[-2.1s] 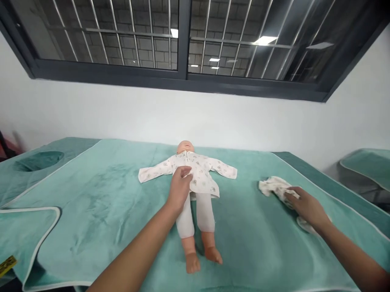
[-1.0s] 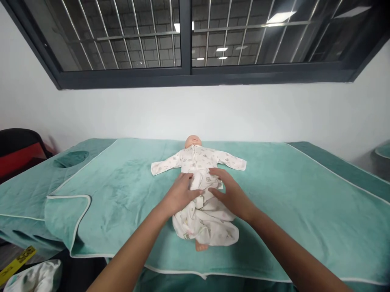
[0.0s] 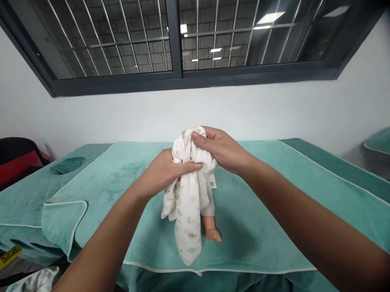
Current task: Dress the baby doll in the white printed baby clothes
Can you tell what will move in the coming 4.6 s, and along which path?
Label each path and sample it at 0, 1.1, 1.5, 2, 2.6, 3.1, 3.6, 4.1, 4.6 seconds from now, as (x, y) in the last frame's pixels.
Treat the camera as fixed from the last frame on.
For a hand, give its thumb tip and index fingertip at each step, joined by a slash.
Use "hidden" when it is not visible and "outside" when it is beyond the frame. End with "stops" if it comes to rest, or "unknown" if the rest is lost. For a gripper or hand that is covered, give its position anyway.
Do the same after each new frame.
white printed baby pants: (190, 187) (201, 190) (203, 252) (212, 246) (199, 210) (194, 203) stops
left hand: (199, 164)/(196, 157) (189, 183)/(196, 170) (206, 220)/(213, 216) (216, 229)/(222, 217) (206, 182)/(204, 183) (181, 173)/(181, 178) (191, 180)/(191, 172) (190, 170)/(191, 169) (190, 173)/(187, 166)

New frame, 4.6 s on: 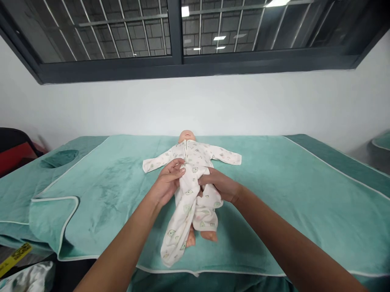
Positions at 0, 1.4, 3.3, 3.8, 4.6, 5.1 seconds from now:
white printed baby pants: (190, 204) (191, 211) (189, 228) (179, 219) (179, 217) (185, 213)
left hand: (187, 170)/(184, 162) (191, 188)/(195, 184) (170, 217)/(171, 213) (168, 180)/(168, 190) (165, 198)/(164, 210) (167, 200)/(167, 204)
right hand: (194, 183)/(194, 186) (189, 183)/(181, 181) unknown

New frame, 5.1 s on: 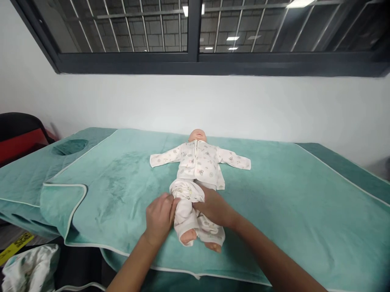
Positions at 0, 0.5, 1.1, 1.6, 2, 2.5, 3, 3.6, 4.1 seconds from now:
white printed baby pants: (191, 213) (190, 208) (198, 213) (198, 213) (197, 212) (198, 211) (198, 209) (204, 211) (198, 207)
white printed baby shirt: (199, 163) (199, 163) (199, 155) (225, 166) (228, 162) stops
left hand: (174, 198)/(174, 202) (175, 193)/(174, 196) (192, 176)/(193, 173) unknown
right hand: (194, 201)/(186, 191) (201, 197)/(193, 190) (204, 171)/(204, 170) (245, 182)/(246, 181) (217, 206)/(217, 206) (215, 184)/(218, 186) (207, 176)/(206, 157) (209, 178)/(209, 159) (209, 177)/(210, 158)

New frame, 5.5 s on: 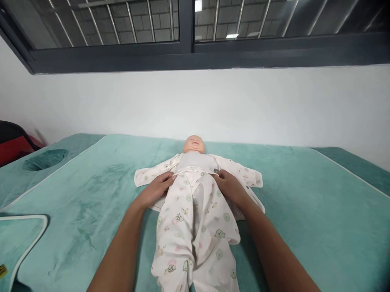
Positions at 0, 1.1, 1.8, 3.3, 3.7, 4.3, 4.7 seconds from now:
white printed baby pants: (195, 227) (198, 227) (199, 226) (197, 214) (197, 215) (197, 216) (199, 219)
right hand: (212, 174)/(216, 181) (218, 194)/(217, 192) (212, 181)/(221, 184) (201, 151)/(201, 156) (201, 157)/(202, 154) (213, 174)/(214, 180) (212, 182)/(209, 182)

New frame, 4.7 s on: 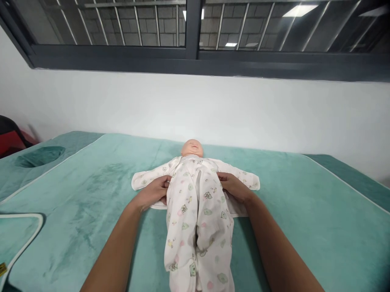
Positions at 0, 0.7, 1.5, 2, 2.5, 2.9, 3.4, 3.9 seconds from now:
left hand: (174, 191)/(180, 185) (178, 190)/(183, 184) (183, 190)/(187, 183) (185, 191)/(188, 186) (183, 191)/(186, 185) (181, 191)/(186, 183) (183, 190)/(187, 184) (183, 188)/(185, 182)
right hand: (214, 184)/(210, 184) (213, 183)/(206, 175) (213, 182)/(207, 177) (216, 179)/(210, 179) (215, 186)/(207, 182) (212, 183)/(205, 177) (213, 183)/(207, 175) (211, 183)/(207, 186)

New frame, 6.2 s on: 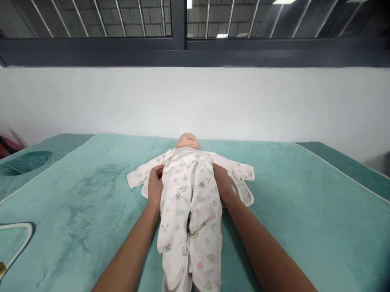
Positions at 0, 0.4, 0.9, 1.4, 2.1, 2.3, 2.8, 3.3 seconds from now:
white printed baby pants: (191, 216) (190, 212) (188, 207) (188, 208) (188, 210) (188, 212) (186, 217) (185, 216)
left hand: (168, 171)/(166, 168) (174, 156)/(175, 156) (176, 155)/(174, 157) (173, 151)/(172, 153) (170, 153)/(177, 152) (168, 157)/(175, 154) outside/(161, 282) outside
right hand: (208, 171)/(208, 174) (201, 158)/(199, 156) (194, 154)/(197, 158) (194, 149)/(196, 153) (196, 151)/(195, 152) (203, 155)/(200, 152) outside outside

